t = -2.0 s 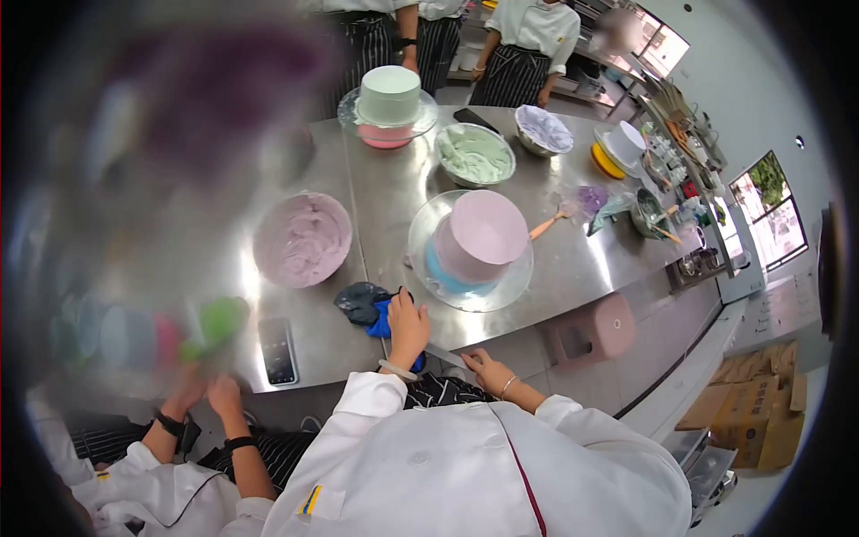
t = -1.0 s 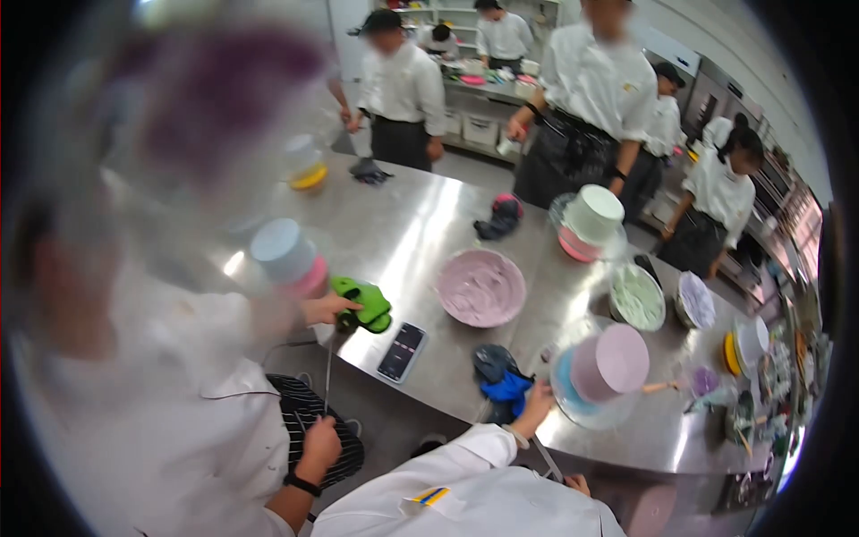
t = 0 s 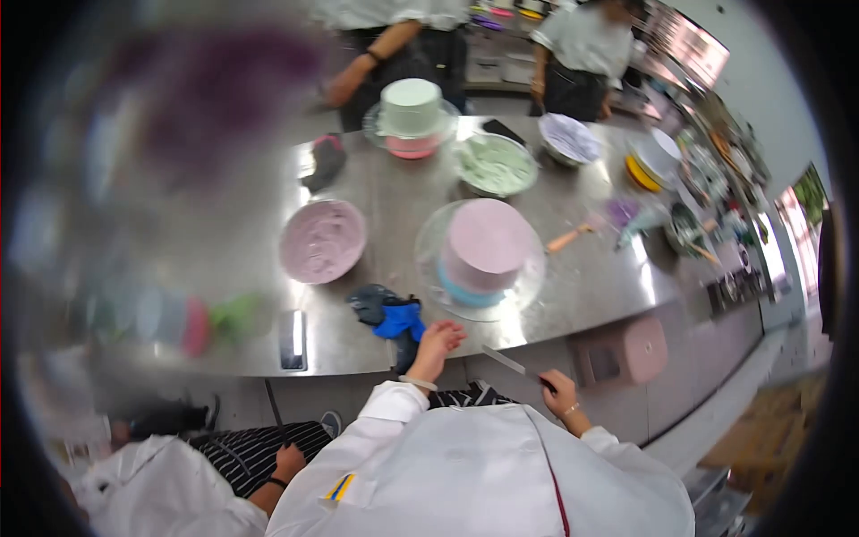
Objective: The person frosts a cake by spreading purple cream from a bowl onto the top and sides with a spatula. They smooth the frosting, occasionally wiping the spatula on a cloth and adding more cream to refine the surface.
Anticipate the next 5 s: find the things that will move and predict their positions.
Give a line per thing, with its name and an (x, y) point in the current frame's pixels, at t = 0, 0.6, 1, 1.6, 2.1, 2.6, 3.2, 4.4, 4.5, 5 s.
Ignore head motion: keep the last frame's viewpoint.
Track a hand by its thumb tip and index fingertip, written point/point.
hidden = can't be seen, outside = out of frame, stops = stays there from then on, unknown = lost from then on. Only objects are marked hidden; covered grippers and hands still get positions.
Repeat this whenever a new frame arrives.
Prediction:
metal icing spatula with black handle: (517, 367) (554, 311) (550, 251) (534, 244) (532, 253) (520, 260) (437, 327) (502, 345) (512, 326) (543, 266)
left hand: (452, 327)/(452, 322) (448, 320)/(444, 310) (445, 317)/(441, 305) (444, 311)/(434, 296) (456, 324)/(454, 307) (442, 325)/(433, 303) (453, 336)/(450, 311) (403, 323)/(399, 310) (414, 309)/(410, 297) (439, 296)/(433, 289)
right hand: (547, 386)/(543, 377) (562, 347)/(566, 328) (568, 286)/(569, 269) (558, 281)/(555, 264) (555, 291)/(553, 273) (544, 298)/(543, 279) (488, 349)/(479, 332) (518, 376)/(515, 357) (526, 361)/(525, 340) (556, 314)/(560, 295)

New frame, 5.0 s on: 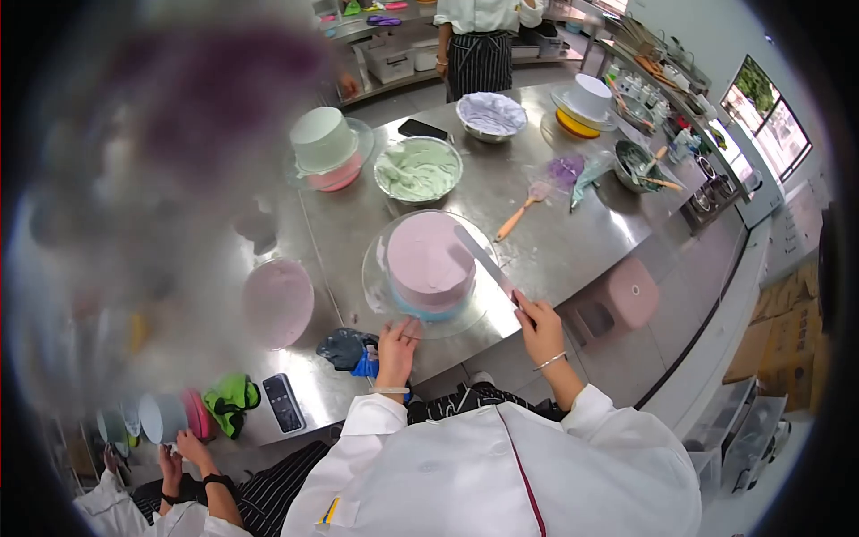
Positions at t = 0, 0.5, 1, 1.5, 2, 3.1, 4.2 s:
metal icing spatula with black handle: (491, 268) (478, 262) (443, 296) (372, 355) (367, 359) (444, 377) (462, 312)
blue and grey cloth: (352, 353) (352, 353) (352, 353) (352, 353) (352, 353) (372, 355) (362, 349)
left hand: (400, 326)/(393, 318) (393, 332)/(384, 321) (406, 339)/(401, 325) (381, 374)/(382, 364) (343, 383)/(329, 371) (393, 373)/(382, 355) (419, 348)/(411, 337)
right hand: (519, 313)/(518, 293) (504, 301)/(502, 284) (476, 324)/(467, 305) (413, 375)/(398, 365) (404, 373)/(385, 360) (478, 395)/(471, 385) (483, 339)/(474, 318)

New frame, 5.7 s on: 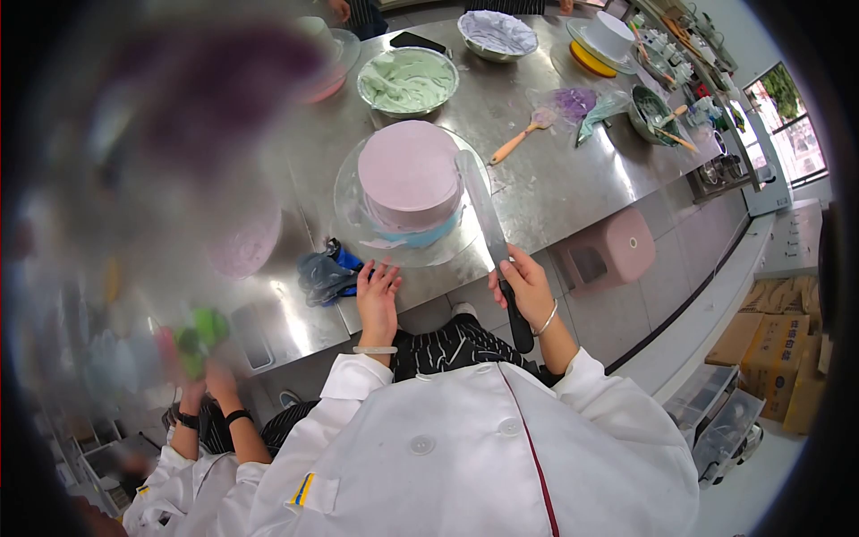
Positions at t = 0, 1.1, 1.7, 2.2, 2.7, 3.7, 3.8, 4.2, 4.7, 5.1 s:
metal icing spatula with black handle: (494, 244) (271, 278) (365, 302) (387, 301) (457, 316) (450, 317) (447, 318) (403, 317) (396, 294) (407, 319)
blue and grey cloth: (330, 274) (330, 274) (330, 274) (330, 274) (330, 274) (330, 274) (330, 274) (330, 274) (344, 277) (345, 287)
left hand: (384, 276)/(374, 261) (316, 377)/(317, 369) (354, 381)/(355, 373) (389, 385)/(387, 375) (432, 369)/(431, 360) (380, 279)/(384, 271) (383, 281)/(387, 274) (344, 310)/(344, 303) (314, 281)/(302, 273) (371, 303)/(367, 296)
right hand: (504, 264)/(495, 243) (280, 289)/(273, 280) (376, 314)/(377, 318) (398, 306)/(408, 319) (473, 321)/(483, 331) (456, 352)/(462, 354) (453, 354)/(459, 356) (427, 351)/(436, 358) (418, 316)/(421, 326) (379, 308)/(385, 311)

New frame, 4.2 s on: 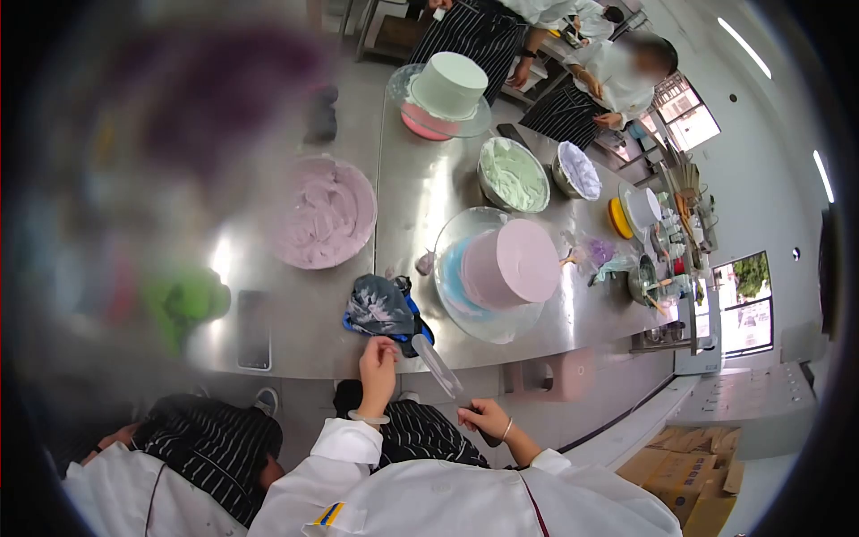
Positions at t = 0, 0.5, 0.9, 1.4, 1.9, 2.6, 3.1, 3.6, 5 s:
metal icing spatula with black handle: (444, 376) (435, 352) (431, 378) (450, 370) (479, 395) (472, 389) (463, 379) (473, 385) (442, 377)
blue and grey cloth: (385, 311) (394, 317) (395, 327) (385, 323) (378, 322) (378, 325) (377, 326) (376, 324) (378, 315)
left hand: (394, 350)/(397, 345) (374, 310)/(367, 296) (426, 354)/(423, 346) (406, 347)/(405, 344) (391, 356)/(398, 345) (403, 376)/(406, 355) (405, 377)/(406, 356) (412, 379)/(406, 356) (384, 333)/(388, 324)
right hand: (461, 412)/(464, 420) (447, 379)/(444, 387) (412, 359)/(414, 363) (461, 387)/(463, 392) (497, 414)/(497, 420) (491, 405)/(490, 410) (488, 401)/(487, 404) (494, 405)/(496, 410) (469, 406)/(466, 408)

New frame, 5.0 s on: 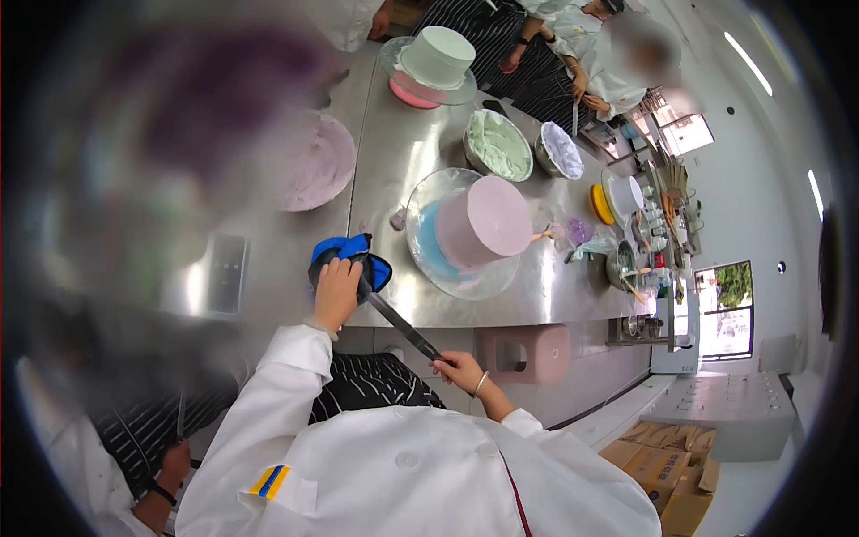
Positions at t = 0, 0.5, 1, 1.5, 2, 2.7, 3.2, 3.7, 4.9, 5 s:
metal icing spatula with black handle: (409, 333) (422, 345) (408, 320) (420, 328) (402, 328) (417, 327) (418, 336) (417, 340) (429, 330) (426, 332)
left hand: (353, 281)/(357, 271) (356, 275)/(354, 268) (348, 289)/(354, 274) (348, 287)/(354, 273) (348, 288)/(354, 273) (346, 300)/(358, 277) (345, 306)/(357, 277) (345, 308)/(356, 280) (351, 306)/(359, 276) (351, 305)/(358, 275)

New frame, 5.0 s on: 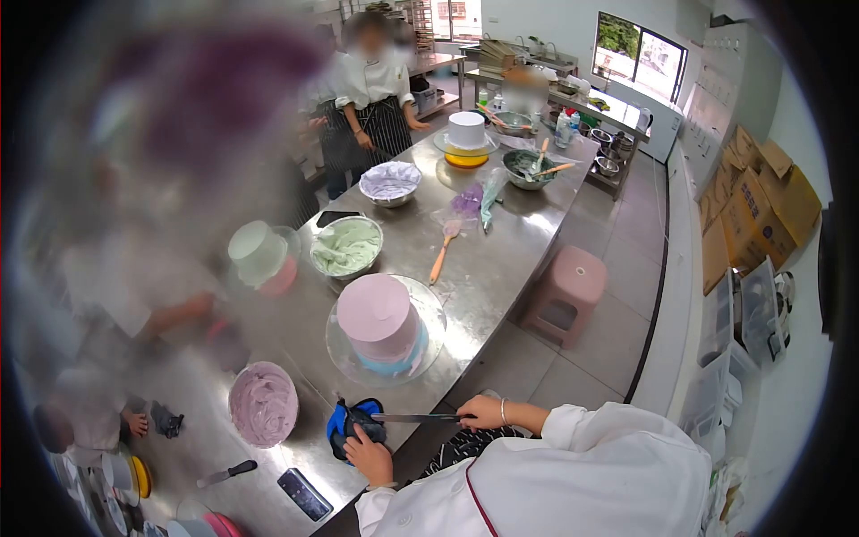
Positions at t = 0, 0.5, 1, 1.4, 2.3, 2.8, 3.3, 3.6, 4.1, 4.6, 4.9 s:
metal icing spatula with black handle: (421, 418) (421, 422) (423, 430) (427, 436) (401, 426) (369, 431) (362, 426) (356, 424) (353, 427) (368, 421) (385, 412)
left hand: (373, 445)/(355, 428) (372, 445)/(354, 428) (370, 446)/(353, 427) (368, 448)/(352, 429) (364, 453)/(342, 439) (375, 463)/(354, 447) (377, 458)/(359, 442) stops
right hand: (463, 422)/(464, 424) (461, 424)/(462, 426) (463, 430)/(466, 431) (462, 436)/(466, 438) (432, 426)/(436, 429) (399, 433)/(397, 434) (390, 444)/(381, 415) (376, 438)/(382, 426) (376, 438)/(376, 428) (399, 433)/(396, 423) (409, 428)/(411, 419)

